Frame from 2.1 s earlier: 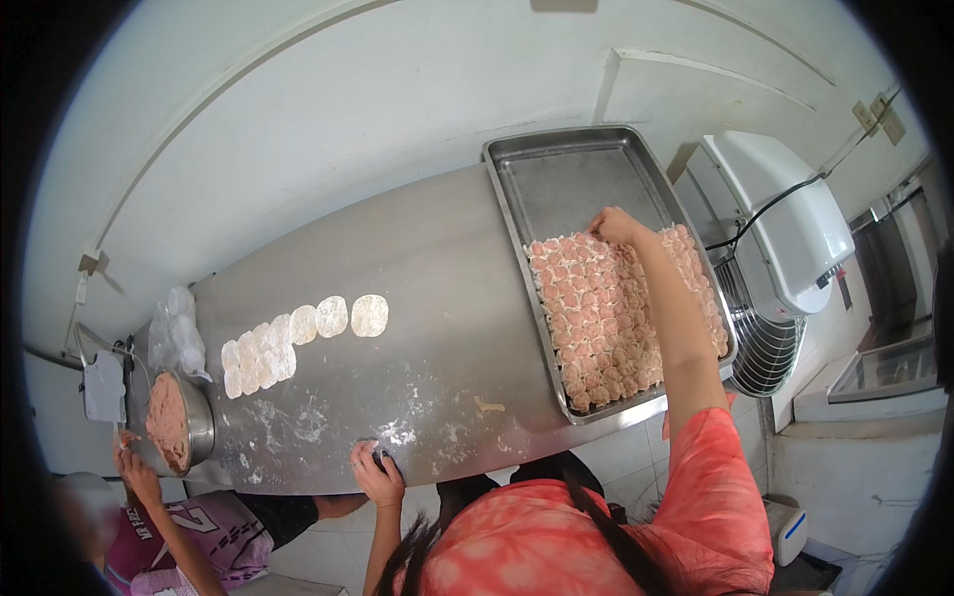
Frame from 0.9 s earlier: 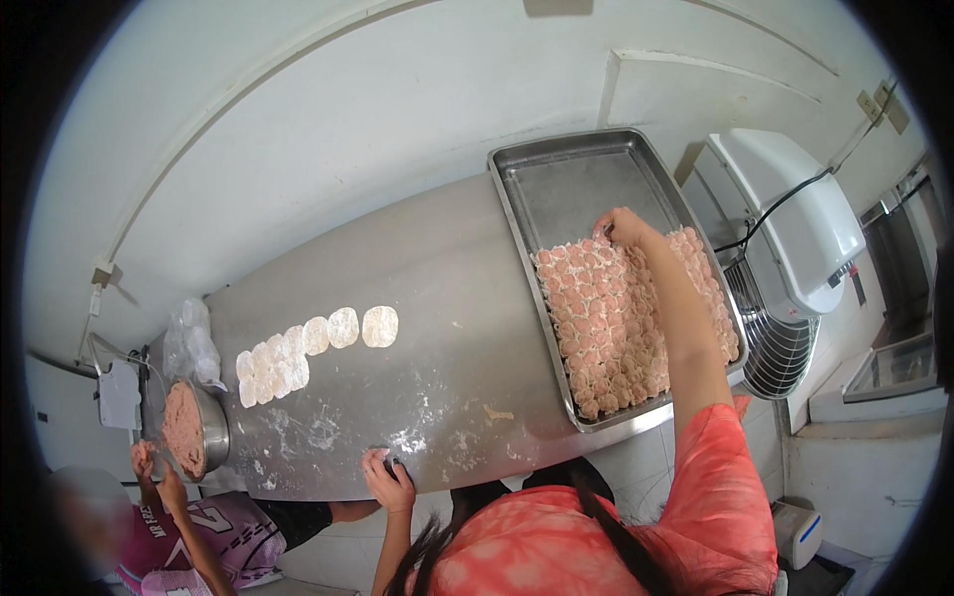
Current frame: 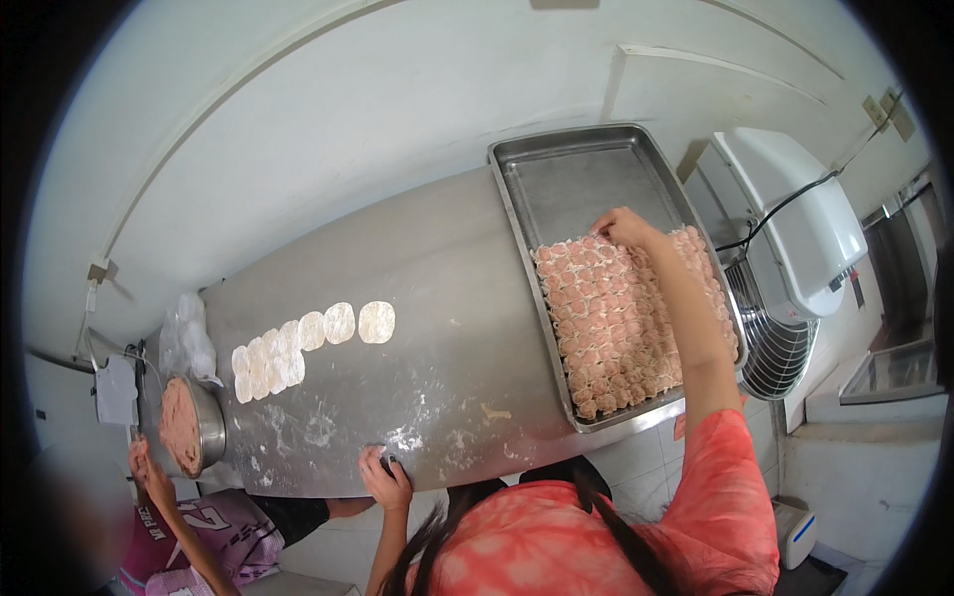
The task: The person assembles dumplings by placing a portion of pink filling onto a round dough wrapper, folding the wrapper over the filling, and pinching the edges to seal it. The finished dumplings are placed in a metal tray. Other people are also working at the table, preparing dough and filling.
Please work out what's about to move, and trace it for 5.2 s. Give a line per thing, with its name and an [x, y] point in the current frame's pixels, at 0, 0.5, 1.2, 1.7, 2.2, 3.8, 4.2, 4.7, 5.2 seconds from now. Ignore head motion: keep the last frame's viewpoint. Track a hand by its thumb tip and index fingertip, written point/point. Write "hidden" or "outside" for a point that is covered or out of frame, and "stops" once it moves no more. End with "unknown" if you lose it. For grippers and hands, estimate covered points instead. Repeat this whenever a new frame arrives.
left hand: [392, 463]/[379, 450] [332, 421]/[321, 416] [343, 430]/[329, 427] [368, 442]/[353, 438] stops
right hand: [609, 232]/[592, 228] [600, 252]/[587, 240] [492, 366]/[471, 350] [482, 361]/[467, 344] [481, 362]/[467, 345] unknown

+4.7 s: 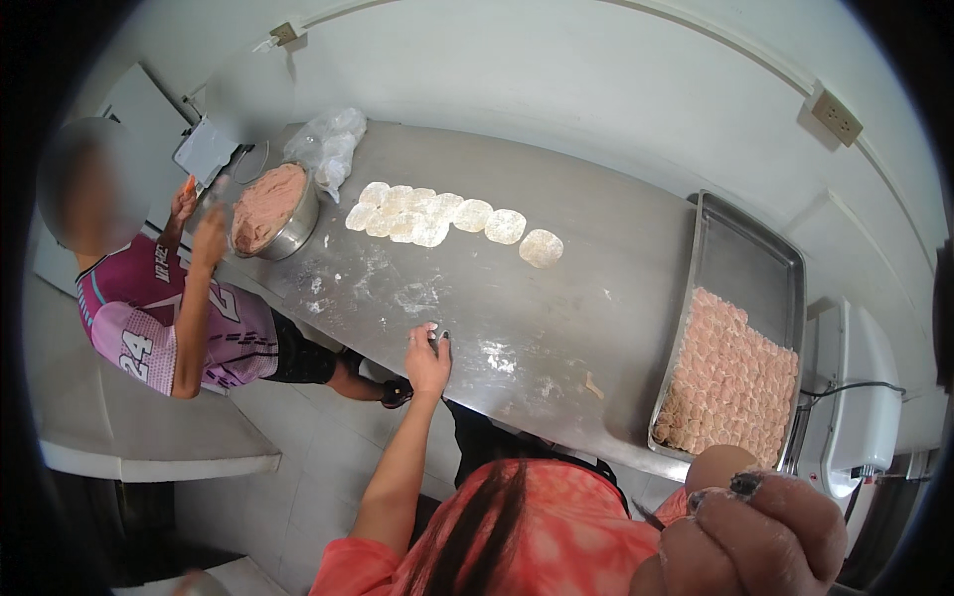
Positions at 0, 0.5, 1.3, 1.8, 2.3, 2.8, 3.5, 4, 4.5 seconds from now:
round dumpling wrapper with pink filling: [429, 231] [429, 231] [429, 231] [429, 231] [429, 231] [429, 231] [427, 232] [425, 232] [464, 330]
left hand: [443, 339]/[431, 327] [445, 339]/[432, 327] [450, 339]/[436, 326] [452, 336]/[438, 325] [447, 338]/[433, 327] [438, 340]/[428, 324] [425, 252]/[414, 253] [423, 248]/[415, 251] [459, 342]/[451, 343]
right hand: [629, 591]/[652, 555] [625, 509]/[634, 509] [591, 322]/[605, 299] [595, 320]/[605, 297] [594, 326]/[603, 302] [695, 293]/[712, 280] [618, 371]/[608, 359] [612, 371]/[604, 361] [560, 356]/[551, 347]

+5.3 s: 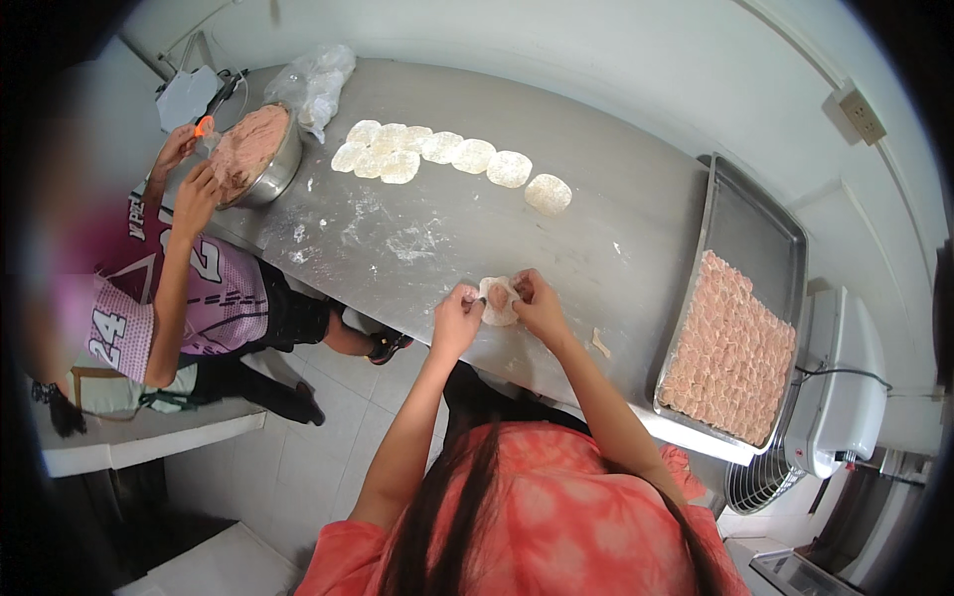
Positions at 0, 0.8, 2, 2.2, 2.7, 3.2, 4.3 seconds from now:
round dumpling wrapper with pink filling: [498, 301] [535, 295] [548, 331] [549, 331] stops
left hand: [475, 304]/[473, 296] [510, 297]/[512, 286] [527, 334]/[529, 312] [529, 337]/[531, 314] [540, 343]/[536, 323] [536, 341]/[538, 321] [538, 335]/[540, 317]
right hand: [518, 303]/[512, 284] [541, 293]/[541, 279] [554, 334]/[548, 317] stops

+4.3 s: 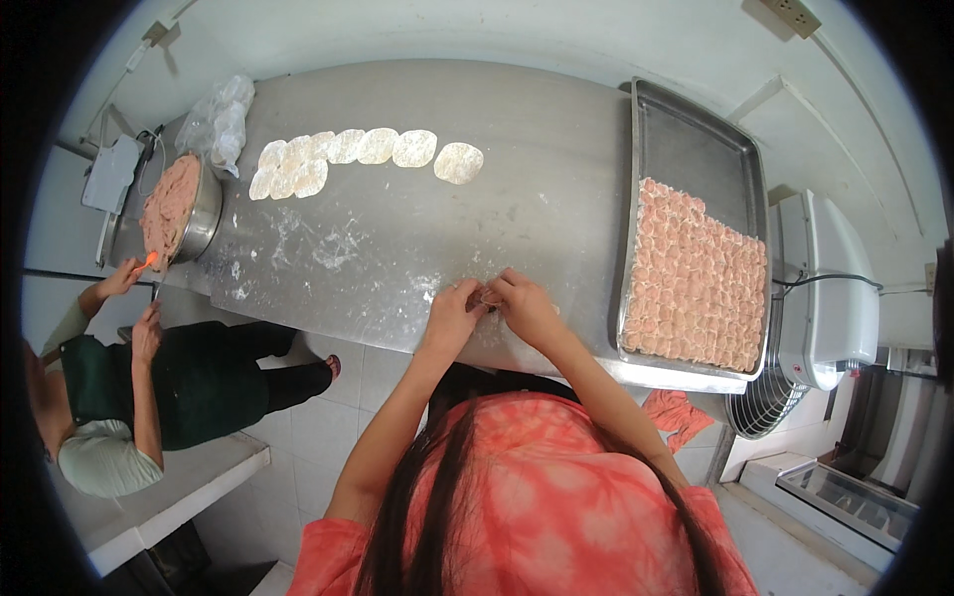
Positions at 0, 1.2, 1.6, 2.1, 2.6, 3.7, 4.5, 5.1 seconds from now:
round dumpling wrapper with pink filling: [487, 297] [702, 199] [697, 206] [700, 208] [700, 209] [686, 206] [691, 213] hidden
left hand: [484, 307]/[480, 289] [426, 312]/[421, 294] stops
right hand: [504, 301]/[493, 291] [698, 209]/[698, 190] [697, 212]/[696, 200] [707, 214]/[695, 202] [701, 212]/[697, 204] [683, 198]/[672, 191] [696, 188]/[687, 183] [678, 194]/[671, 178]

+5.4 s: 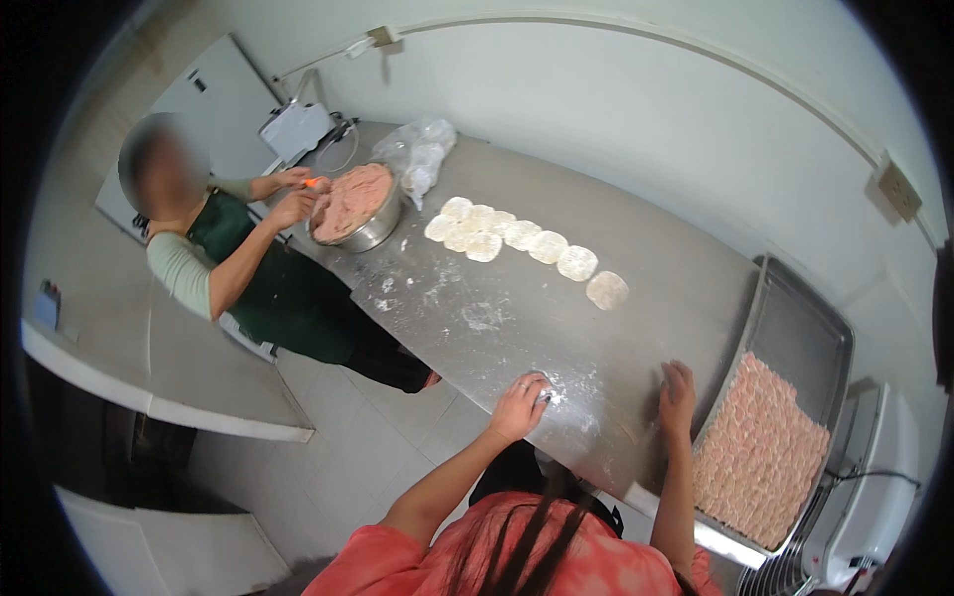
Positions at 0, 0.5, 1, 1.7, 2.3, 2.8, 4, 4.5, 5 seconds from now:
round dumpling wrapper with pink filling: [456, 209] [456, 209] [456, 209] [456, 209] [456, 209] [456, 209] [449, 198] [573, 387] [599, 411]
left hand: [542, 400]/[545, 386] [531, 398]/[536, 382] [532, 375]/[535, 363] [463, 330]/[461, 322] [465, 321]/[467, 315] [462, 285]/[462, 282] [433, 195]/[443, 194] [568, 372]/[576, 369] [580, 413]/[592, 397]
right hand: [669, 389]/[665, 367] [724, 371]/[735, 348] [710, 388]/[717, 362] [655, 400]/[663, 379] [653, 400]/[663, 380] [655, 399]/[664, 379] [655, 411]/[665, 390] [600, 382]/[594, 378] [614, 421]/[615, 407]

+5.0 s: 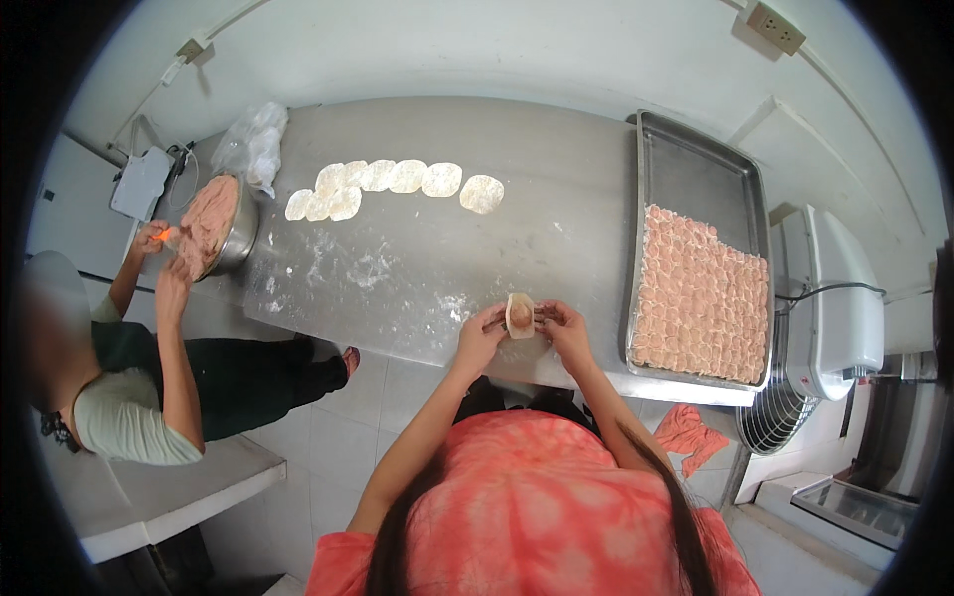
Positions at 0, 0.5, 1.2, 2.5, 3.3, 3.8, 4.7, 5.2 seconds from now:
round dumpling wrapper with pink filling: [520, 316] [525, 301] [538, 329] [542, 329] [551, 329] [549, 330] [539, 328] [726, 233]
left hand: [503, 326]/[508, 305] [511, 309]/[508, 298] [524, 331]/[520, 326] [536, 338]/[535, 323] [543, 337]/[540, 323] [542, 341]/[541, 324] [525, 337]/[527, 321] [424, 378]/[424, 365]
right hand: [540, 320]/[535, 306] [539, 310]/[539, 293] [549, 332]/[541, 313] [549, 337]/[544, 321] [559, 331]/[557, 322] [559, 338]/[552, 323] [549, 333]/[542, 323] [728, 239]/[724, 224]

